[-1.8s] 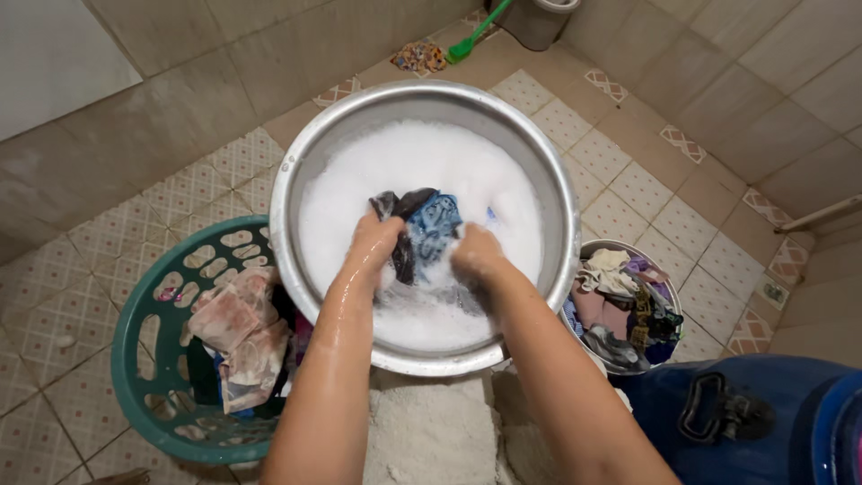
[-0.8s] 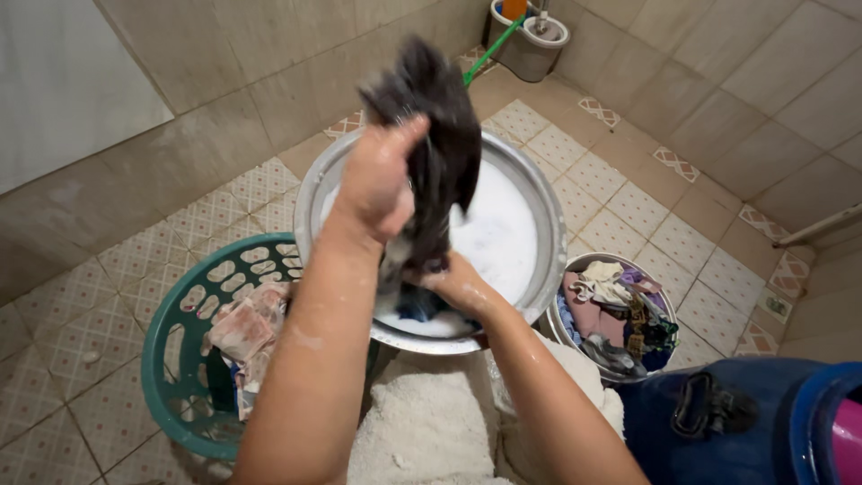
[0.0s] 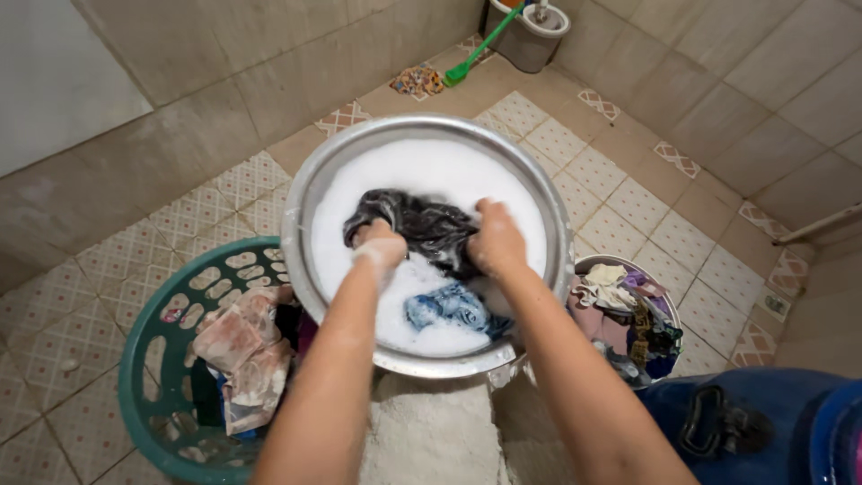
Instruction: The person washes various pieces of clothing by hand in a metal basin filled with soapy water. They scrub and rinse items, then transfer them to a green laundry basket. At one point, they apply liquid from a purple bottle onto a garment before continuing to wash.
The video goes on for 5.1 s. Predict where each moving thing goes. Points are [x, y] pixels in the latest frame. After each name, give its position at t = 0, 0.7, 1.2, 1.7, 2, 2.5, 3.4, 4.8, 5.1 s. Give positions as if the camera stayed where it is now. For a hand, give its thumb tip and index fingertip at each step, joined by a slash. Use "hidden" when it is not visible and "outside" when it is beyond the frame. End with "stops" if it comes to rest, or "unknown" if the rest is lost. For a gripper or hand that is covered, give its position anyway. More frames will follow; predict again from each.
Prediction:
black garment: [420, 226] [435, 222] [419, 251] [450, 283] [436, 253] [447, 256] [456, 223] [479, 266] [623, 247]
left hand: [394, 238]/[386, 226] [392, 189]/[420, 184] [393, 202]/[410, 214] [438, 244]/[428, 218] [401, 203]/[410, 204] [420, 214]/[441, 227] [476, 269]/[427, 185] [483, 247]/[488, 251] [469, 294]/[456, 251]
right hand: [477, 235]/[476, 211] [463, 246]/[453, 235] [430, 209]/[442, 224] [439, 267]/[446, 247] [431, 235]/[436, 225] [415, 223]/[441, 242] [468, 203]/[468, 184] [485, 246]/[486, 230] [665, 225]/[683, 214]

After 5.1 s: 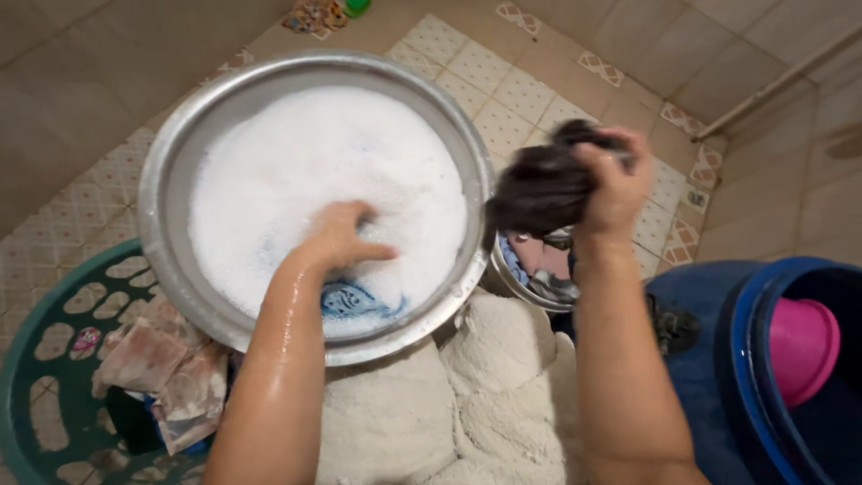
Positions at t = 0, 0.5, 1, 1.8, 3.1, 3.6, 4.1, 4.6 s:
black garment: [550, 182] [560, 261] stops
blue patterned garment: [354, 302] [372, 268] [293, 197] [326, 206] [315, 196] [301, 220] [319, 199] [289, 217]
left hand: [395, 262]/[376, 217] [378, 211]/[376, 201] [301, 196]/[314, 193] [260, 162]/[280, 164] [310, 183]/[285, 178] [303, 171]/[321, 171] [300, 172]/[304, 180] [210, 165]/[249, 137]
right hand: [584, 154]/[601, 139] [404, 173]/[410, 140] [283, 201]/[279, 202] [373, 227]/[376, 218] [374, 157]/[391, 137] [299, 200]/[307, 186] [363, 155]/[384, 129] [355, 192]/[351, 191]

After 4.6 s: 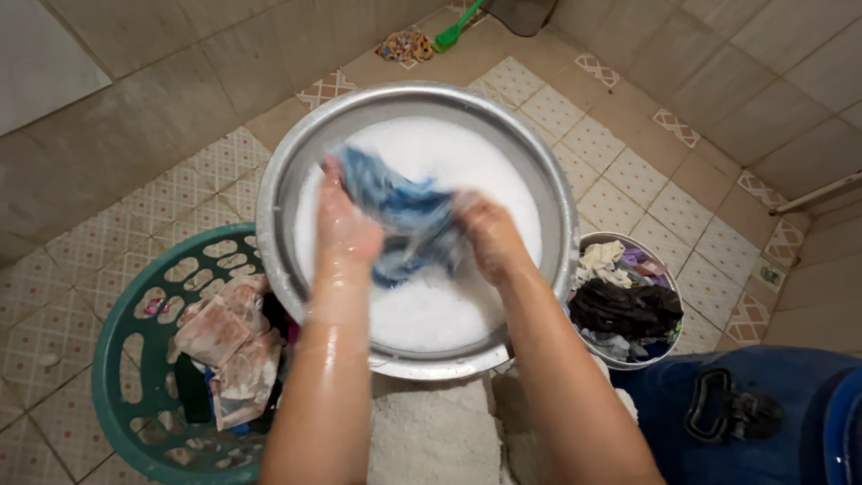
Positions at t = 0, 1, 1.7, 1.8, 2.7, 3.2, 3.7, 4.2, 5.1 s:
blue patterned garment: [408, 216] [436, 230] [408, 220] [409, 220] [410, 207] [442, 256] [479, 165] [491, 172] [652, 270]
left hand: [336, 157]/[368, 137] [406, 195]/[428, 198] [406, 268]/[395, 246] [401, 257]/[399, 249] [418, 198]/[438, 206] [450, 255]/[436, 194] [436, 170]/[432, 149] [479, 166]/[475, 175] [455, 204]/[448, 184]
right hand: [451, 201]/[445, 199] [473, 168]/[472, 180] [444, 220]/[449, 208] [429, 259]/[435, 217] [404, 218]/[412, 216] [466, 233]/[462, 220] [552, 147]/[526, 145] [494, 171]/[488, 181] [621, 198]/[648, 182]

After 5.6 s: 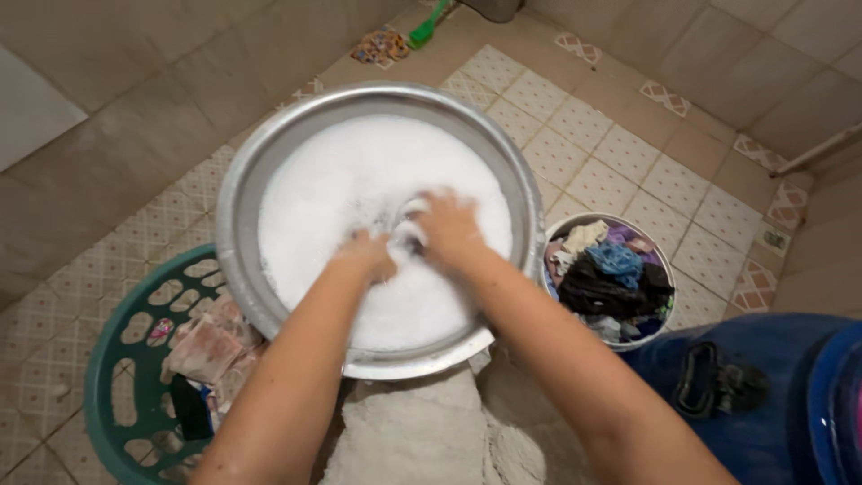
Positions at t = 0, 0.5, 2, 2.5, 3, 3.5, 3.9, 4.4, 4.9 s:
grey garment: [404, 232] [415, 230] [459, 172] [466, 217] [377, 227] [418, 243] [404, 222] [384, 248] [405, 262]
left hand: [391, 260]/[384, 239] [393, 200]/[399, 211] [434, 243]/[418, 189] [445, 249]/[443, 208] [290, 182]/[325, 174] [395, 210]/[416, 212] [394, 242]/[383, 244] [327, 195]/[345, 204] [393, 215]/[411, 220]
right hand: [416, 237]/[418, 219] [406, 213]/[412, 222] [555, 103]/[447, 103] [499, 111]/[449, 138] [440, 272]/[440, 258] [421, 176]/[426, 189] [455, 205]/[473, 184] [455, 269]/[455, 250] [378, 216]/[390, 213]

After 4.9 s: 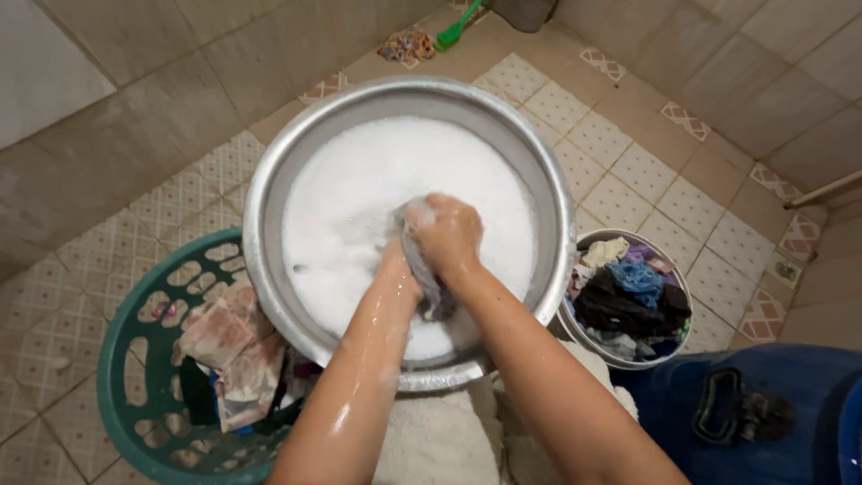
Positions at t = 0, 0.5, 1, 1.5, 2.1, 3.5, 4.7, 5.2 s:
grey garment: [424, 256] [446, 246] [438, 226] [460, 230] [446, 236] [460, 225] [628, 283] [628, 283]
left hand: [415, 208]/[431, 214] [413, 215]/[398, 217] [414, 197]/[420, 203] [431, 199]/[452, 205] [450, 282]/[446, 273] [454, 198]/[467, 214] [433, 204]/[415, 193] [338, 217]/[340, 189]
right hand: [402, 207]/[414, 206] [485, 210]/[487, 191] [438, 208]/[436, 203] [408, 218]/[425, 229] [481, 259]/[484, 256] [447, 212]/[460, 207] [542, 168]/[549, 149] [433, 285]/[415, 250]

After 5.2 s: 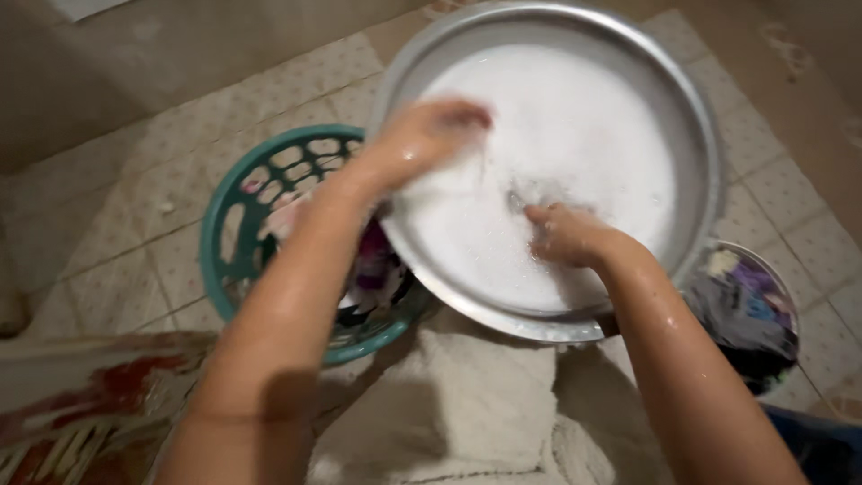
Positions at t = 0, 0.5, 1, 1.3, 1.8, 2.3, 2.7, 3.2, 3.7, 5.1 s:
pink and white garment: [285, 216] [318, 203] [296, 208] [238, 190] [355, 115] [462, 138] [606, 112] [566, 122] [549, 182] [558, 170]
solid bright blue garment: hidden hidden [320, 260] [320, 260] [320, 260] [320, 260] [320, 260] [389, 288] [342, 100] [564, 134]
navy and white garment: hidden hidden [295, 254] [295, 254] [295, 254] [295, 254] [295, 254] [295, 254] hidden [301, 213]
left hand: [480, 142]/[486, 113] [360, 233]/[352, 204] [276, 213]/[265, 207] [142, 158]/[137, 142] [384, 220]/[247, 91] [374, 71]/[366, 48] [257, 159]/[275, 156] [370, 308]/[362, 297] [372, 158]/[366, 112] [254, 159]/[247, 152]
right hand: [533, 247]/[523, 206] [564, 254]/[572, 257] [545, 238]/[539, 240] [487, 184]/[489, 168] [288, 178]/[290, 83] [474, 202]/[480, 143] [557, 154]/[564, 107] [479, 187]/[470, 161] [502, 108]/[499, 101] [534, 187]/[546, 157]

